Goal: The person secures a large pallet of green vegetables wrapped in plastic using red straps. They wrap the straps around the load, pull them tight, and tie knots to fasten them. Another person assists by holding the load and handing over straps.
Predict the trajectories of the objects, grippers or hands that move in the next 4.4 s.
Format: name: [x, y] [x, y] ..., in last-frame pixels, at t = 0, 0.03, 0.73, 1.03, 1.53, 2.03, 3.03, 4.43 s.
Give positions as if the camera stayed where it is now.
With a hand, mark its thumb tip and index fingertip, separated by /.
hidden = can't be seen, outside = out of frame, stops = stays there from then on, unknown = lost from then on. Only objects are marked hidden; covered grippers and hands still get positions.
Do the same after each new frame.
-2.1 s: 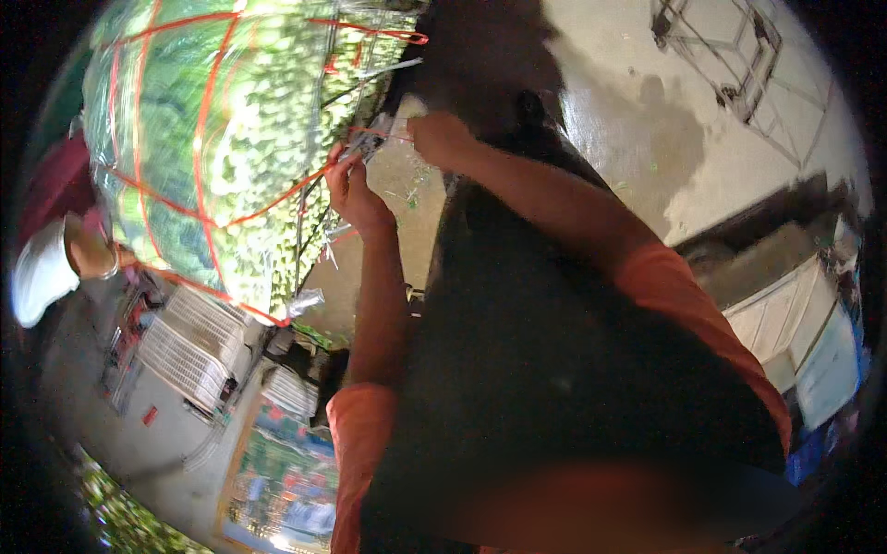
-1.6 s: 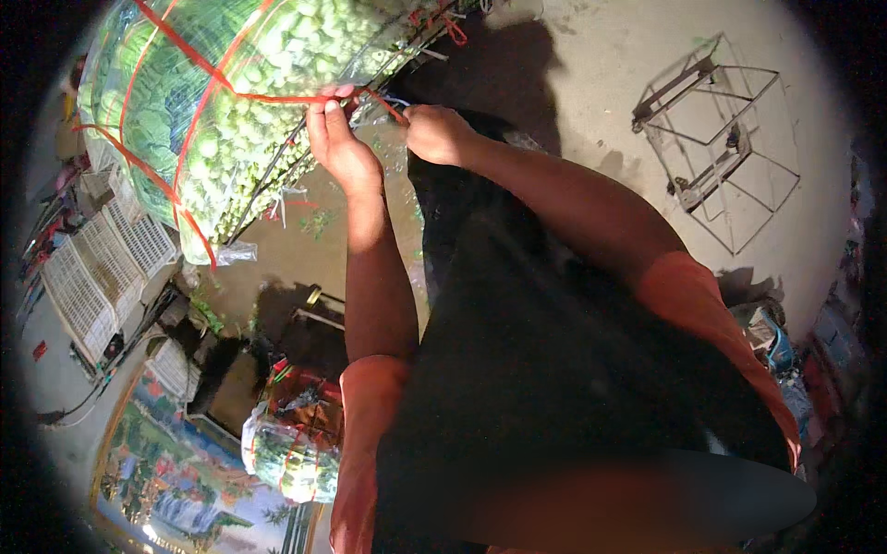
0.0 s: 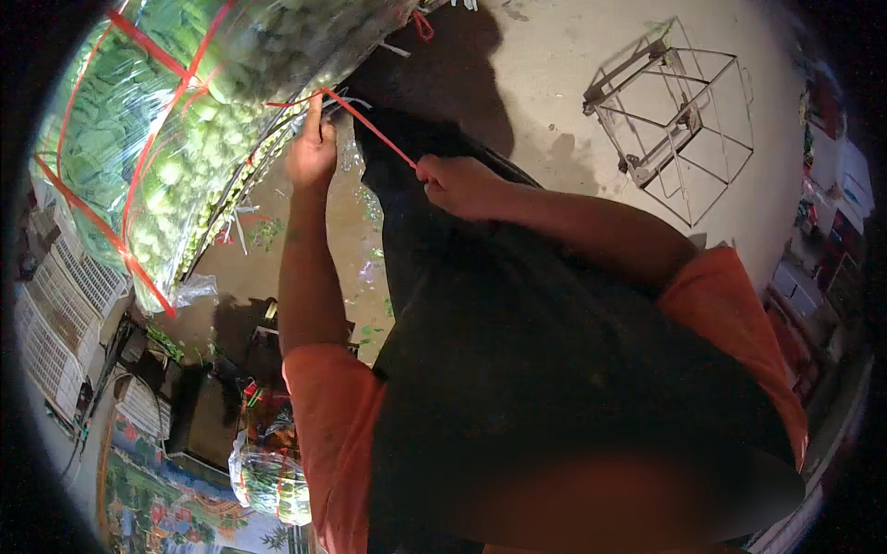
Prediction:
red plastic strap: [294, 102] [295, 101] [282, 95] [259, 93] [250, 90] [339, 52] [251, 35] [251, 35]
red plastic strap: [105, 230] [105, 230] [105, 230] [105, 230] [105, 230] [105, 230] [116, 248] [171, 235]
left hand: [326, 122]/[313, 95] [328, 121]/[315, 92] [340, 131]/[325, 96] [338, 137]/[329, 113] [332, 139]/[333, 115] [357, 147]/[355, 116] [255, 315]/[238, 305] [226, 243]/[225, 240]
right hand: [428, 187]/[427, 178] [429, 185]/[427, 174] [333, 94]/[326, 98] [323, 113]/[322, 106] [319, 113]/[332, 106] [362, 107]/[373, 90] [198, 293]/[211, 282] [322, 152]/[313, 154]

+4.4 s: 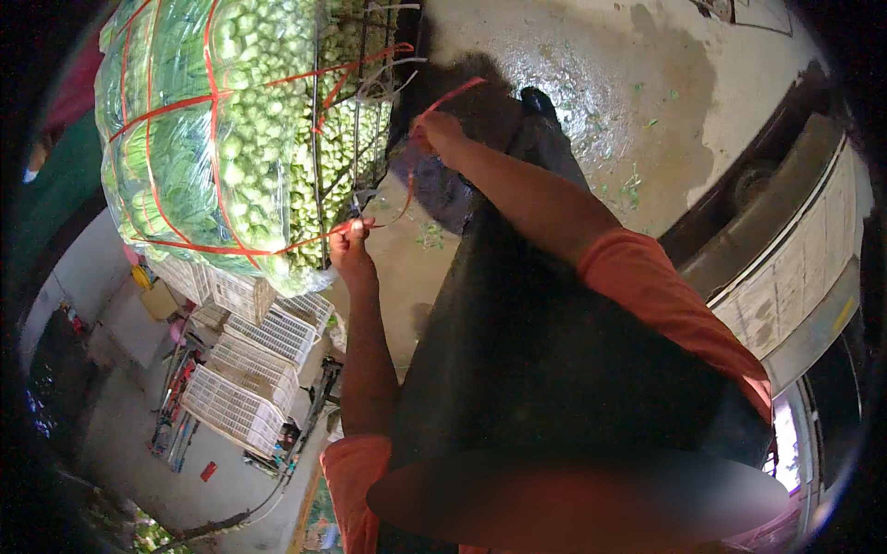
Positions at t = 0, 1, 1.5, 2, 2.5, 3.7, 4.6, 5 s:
red plastic strap: [308, 241] [297, 236] [299, 240] [301, 240] [298, 241] [314, 222] [323, 226] [312, 235]
left hand: [357, 222]/[357, 223] [365, 230]/[362, 232] [366, 230]/[365, 231] [364, 225]/[364, 224] [361, 223]/[359, 222] [366, 217]/[369, 220] [362, 209]/[362, 207] [357, 201]/[359, 200]
right hand: [418, 117]/[412, 124] [452, 128]/[453, 128] [403, 167]/[396, 168] [396, 172]/[391, 168] [379, 169]/[372, 167] [360, 177]/[365, 168] [351, 177]/[358, 191] [349, 165]/[349, 169]

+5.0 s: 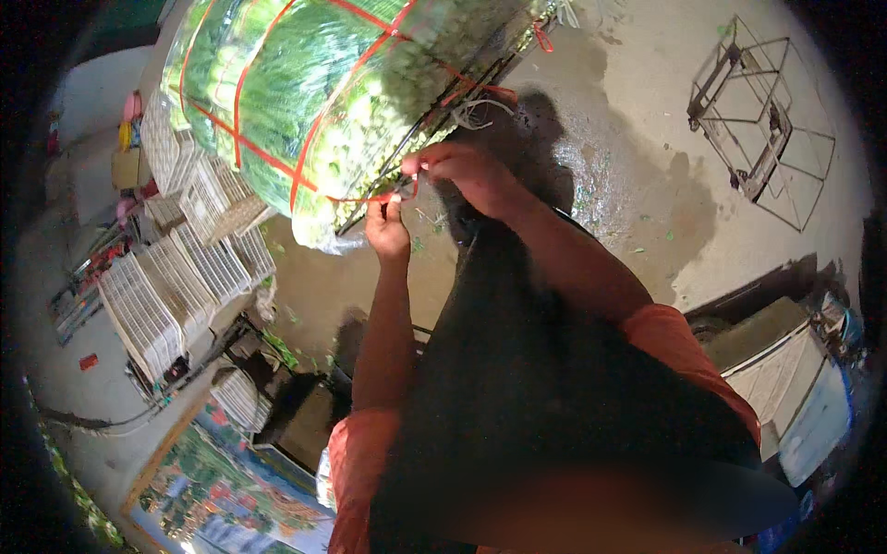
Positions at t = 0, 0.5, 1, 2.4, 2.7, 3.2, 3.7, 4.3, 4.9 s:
red plastic strap: [353, 201] [364, 176] [377, 175] [391, 175] [410, 165] [363, 177] [362, 168] [355, 168] [351, 172]
left hand: [396, 193]/[397, 193] [400, 180]/[405, 180] [410, 186]/[414, 179] [420, 194]/[405, 167] [414, 199]/[406, 165] [421, 205]/[415, 174] [413, 199]/[415, 182] [410, 205]/[413, 193] [414, 199]/[413, 185]
right hand: [435, 167]/[430, 169] [483, 227]/[488, 225] [478, 242]/[481, 244] [513, 269]/[515, 261] [525, 224]/[529, 204] [415, 197]/[411, 203] [396, 178]/[405, 167] stops

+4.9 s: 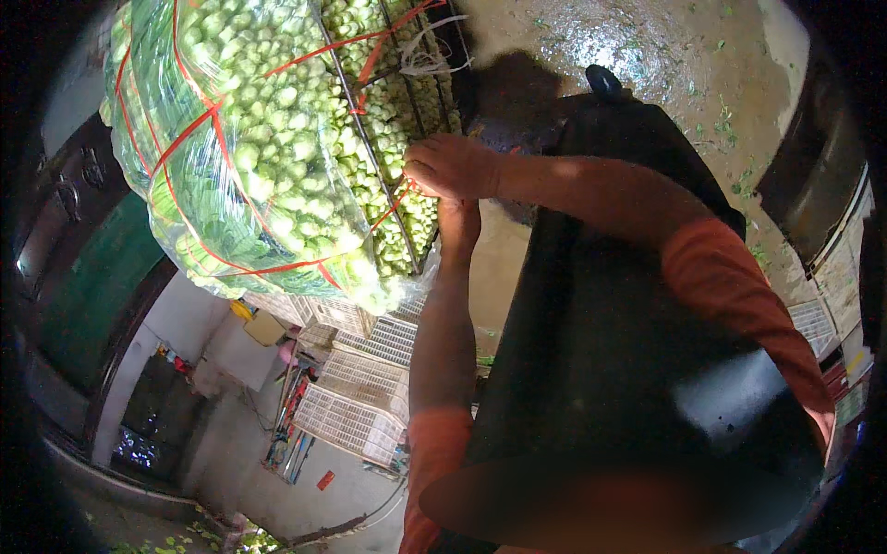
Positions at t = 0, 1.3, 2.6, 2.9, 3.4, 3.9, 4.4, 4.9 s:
red plastic strap: [387, 213] [382, 213] [373, 217] [372, 217] [368, 223] [369, 221] [370, 221] [374, 215]
left hand: [471, 180]/[461, 167] [465, 185]/[461, 175] [444, 184]/[455, 169] [438, 183]/[452, 166] [434, 191]/[447, 172] [439, 185]/[447, 166] [452, 185]/[445, 165] [463, 192]/[437, 168]
right hand: [420, 182]/[417, 172] [419, 182]/[416, 173] [411, 190]/[413, 184] [406, 192]/[411, 187] [404, 194]/[407, 188] [409, 196]/[406, 188] [410, 192]/[414, 188] [415, 188]/[412, 179]

